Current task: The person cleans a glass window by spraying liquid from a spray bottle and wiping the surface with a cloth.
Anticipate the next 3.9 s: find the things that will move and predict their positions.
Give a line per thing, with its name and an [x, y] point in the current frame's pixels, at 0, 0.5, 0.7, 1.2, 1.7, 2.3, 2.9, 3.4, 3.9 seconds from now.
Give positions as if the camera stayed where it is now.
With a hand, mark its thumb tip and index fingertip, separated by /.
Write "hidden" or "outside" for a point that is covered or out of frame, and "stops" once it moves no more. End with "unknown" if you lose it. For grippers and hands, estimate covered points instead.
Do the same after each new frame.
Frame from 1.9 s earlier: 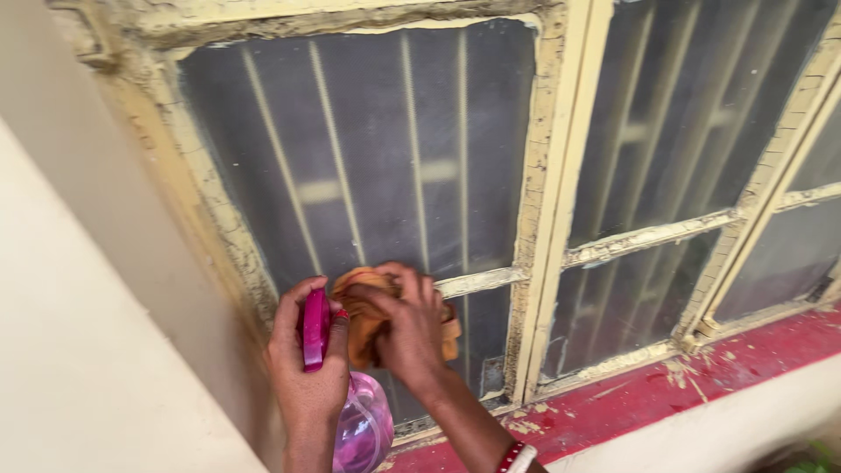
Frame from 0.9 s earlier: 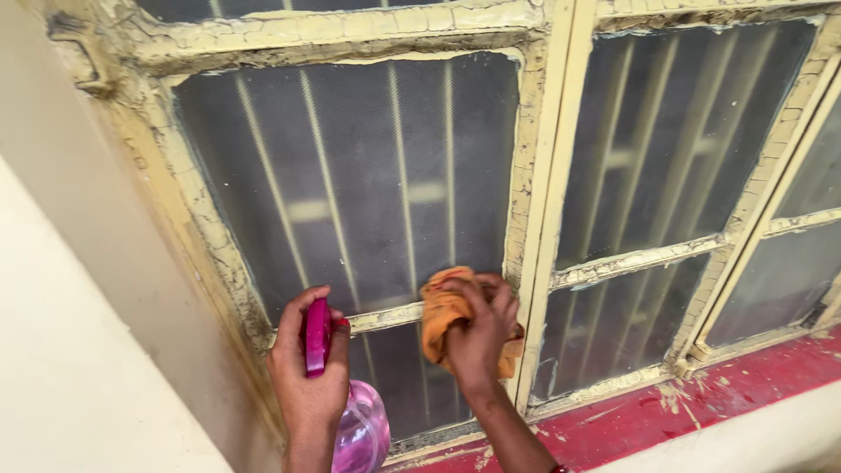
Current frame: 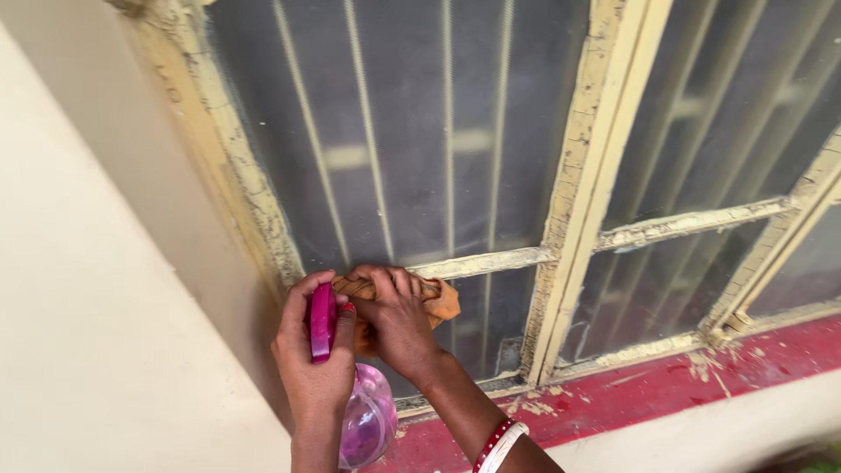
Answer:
pink spray bottle: [357, 394] [426, 378] [431, 379] [408, 384] [354, 406] [378, 408] [440, 387] [412, 390] [368, 412]
orange cloth: [394, 302] [496, 287] [509, 284] [498, 288] [401, 301] [406, 303] [514, 284] [504, 290] [405, 302]
left hand: [346, 311]/[331, 276] [419, 291]/[408, 261] [426, 292]/[413, 260] [400, 300]/[388, 268] [345, 320]/[332, 285] [371, 320]/[359, 287] [440, 307]/[432, 273] [409, 309]/[397, 275] [362, 331]/[352, 298]
right hand: [360, 325]/[340, 303] [499, 294]/[472, 276] [508, 285]/[492, 265] [497, 287]/[481, 261] [399, 308]/[379, 278] [394, 313]/[374, 284] [510, 291]/[499, 262] [497, 289]/[494, 260] [401, 315]/[387, 274]

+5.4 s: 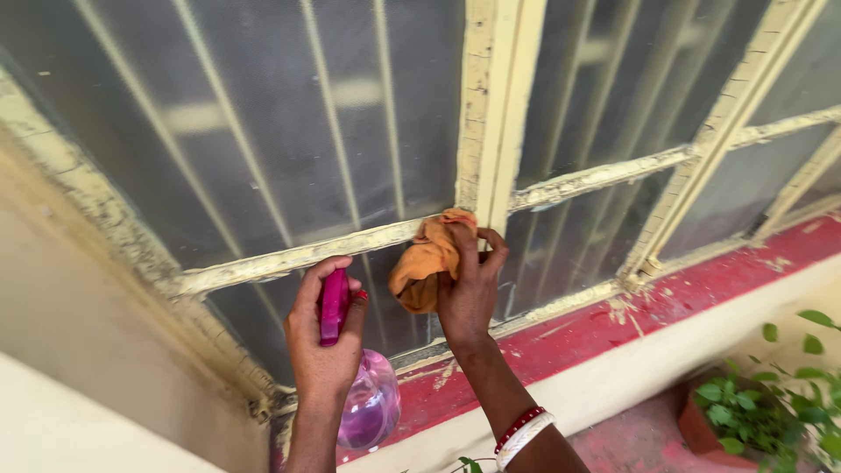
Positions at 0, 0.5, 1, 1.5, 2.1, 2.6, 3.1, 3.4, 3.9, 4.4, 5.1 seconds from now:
pink spray bottle: [361, 381] [289, 405] [255, 421] [346, 378] [353, 380] [277, 416] [233, 449] [276, 430] [368, 394] [337, 403] [281, 442]
orange cloth: [431, 260] [319, 280] [276, 303] [403, 285] [419, 275] [320, 299] [240, 329] [286, 317] [427, 288] [369, 295] [261, 317]
left hand: [359, 296]/[347, 261] [277, 319]/[257, 284] [239, 332]/[218, 300] [342, 297]/[330, 263] [349, 300]/[337, 266] [265, 330]/[249, 296] [222, 361]/[202, 330] [270, 347]/[255, 310] [372, 317]/[361, 279] [335, 329]/[321, 289] [278, 355]/[262, 321]
right hand: [450, 275]/[452, 224] [335, 303]/[325, 262] [281, 333]/[237, 298] [417, 300]/[406, 259] [429, 286]/[435, 244] [339, 316]/[337, 268] [249, 351]/[224, 315] [293, 348]/[277, 300] [440, 303]/[438, 257] [384, 314]/[382, 270] [269, 349]/[260, 316]

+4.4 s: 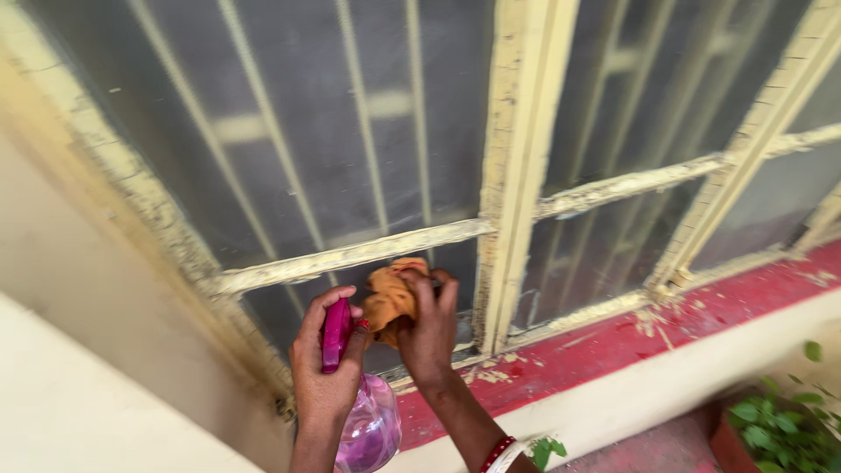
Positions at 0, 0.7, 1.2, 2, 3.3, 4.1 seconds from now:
pink spray bottle: [363, 399] [310, 433] [418, 395] [329, 424] [399, 395] [290, 438]
orange cloth: [394, 297] [292, 315] [441, 294] [350, 309] [432, 293] [292, 314]
left hand: [362, 328]/[350, 289] [309, 351]/[295, 318] [424, 322]/[416, 283] [324, 343]/[308, 306] [401, 326]/[390, 288] [284, 358]/[269, 324]
right hand: [407, 316]/[407, 273] [298, 346]/[290, 314] [452, 311]/[443, 267] [365, 330]/[356, 286] [449, 306]/[440, 264] [293, 339]/[281, 303]

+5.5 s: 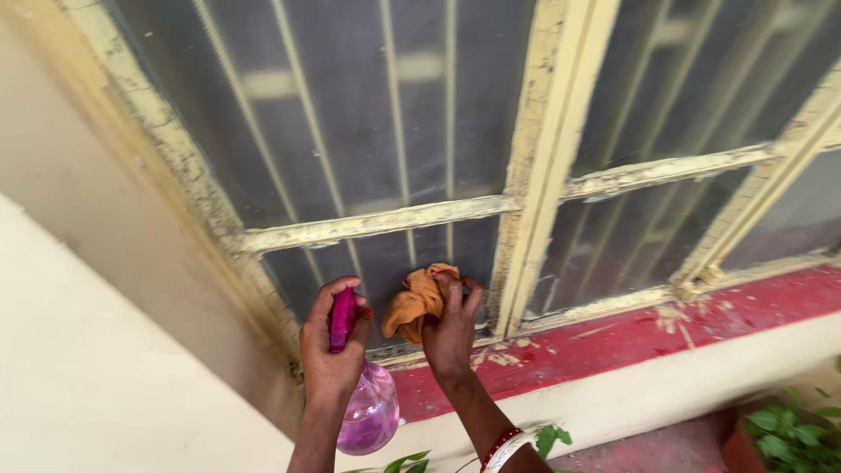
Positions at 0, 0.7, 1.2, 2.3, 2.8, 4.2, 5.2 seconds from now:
pink spray bottle: [364, 389] [303, 401] [366, 366] outside outside outside outside
orange cloth: [418, 301] [311, 310] [403, 305] outside outside outside outside
left hand: [366, 316]/[357, 284] [301, 326]/[292, 295] [369, 301]/[358, 271] outside unknown
right hand: [437, 316]/[439, 273] [318, 340]/[302, 300] [422, 319]/[412, 279] outside outside unknown

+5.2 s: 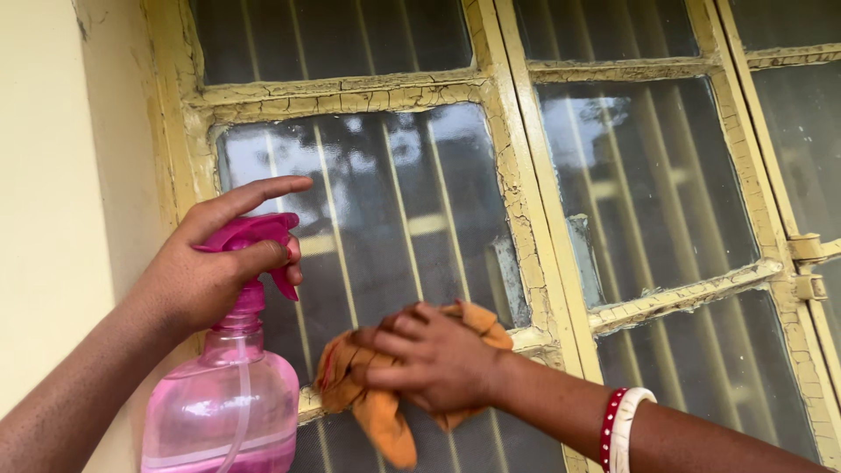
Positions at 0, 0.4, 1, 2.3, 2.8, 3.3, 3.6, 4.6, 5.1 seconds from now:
pink spray bottle: [227, 368] [230, 362] [230, 361] [225, 362] [228, 364] [228, 362] [224, 356] outside outside
orange cloth: [394, 378] [371, 366] [441, 163] [458, 202] [363, 290] [337, 346] [458, 278] outside outside
left hand: [290, 250]/[309, 186] [287, 251]/[301, 184] [273, 248]/[282, 169] [260, 245]/[274, 179] [265, 250]/[281, 182] [262, 247]/[276, 183] [257, 244]/[266, 185] outside outside
right hand: [385, 380]/[361, 363] [348, 379]/[319, 362] [455, 151]/[456, 104] [471, 197]/[457, 154] [366, 287]/[341, 248] [316, 333]/[275, 304] [470, 270]/[438, 238] outside outside

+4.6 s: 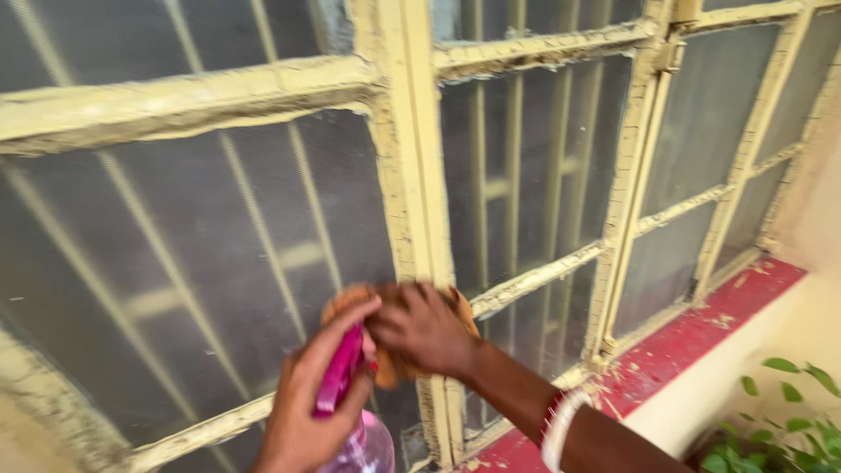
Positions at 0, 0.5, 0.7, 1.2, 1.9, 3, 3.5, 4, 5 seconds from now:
pink spray bottle: [352, 418] [522, 434] [548, 430] [549, 420] hidden [547, 409] [547, 409] [547, 409] hidden
orange cloth: [397, 335] [545, 449] [575, 436] [580, 414] [461, 258] [272, 76] [257, 102] [475, 73] [450, 28]
left hand: [366, 373]/[376, 301] [547, 442]/[548, 395] [573, 426]/[568, 383] [547, 426]/[547, 368] [382, 233]/[393, 186] [55, 25]/outside [277, 131]/[238, 41] unknown
right hand: [393, 349]/[372, 327] [556, 456]/[534, 423] [592, 449]/[573, 410] [594, 428]/[577, 390] [490, 254]/[456, 227] [299, 62]/outside [287, 105]/[285, 35] [490, 69]/[492, 7] [470, 16]/outside

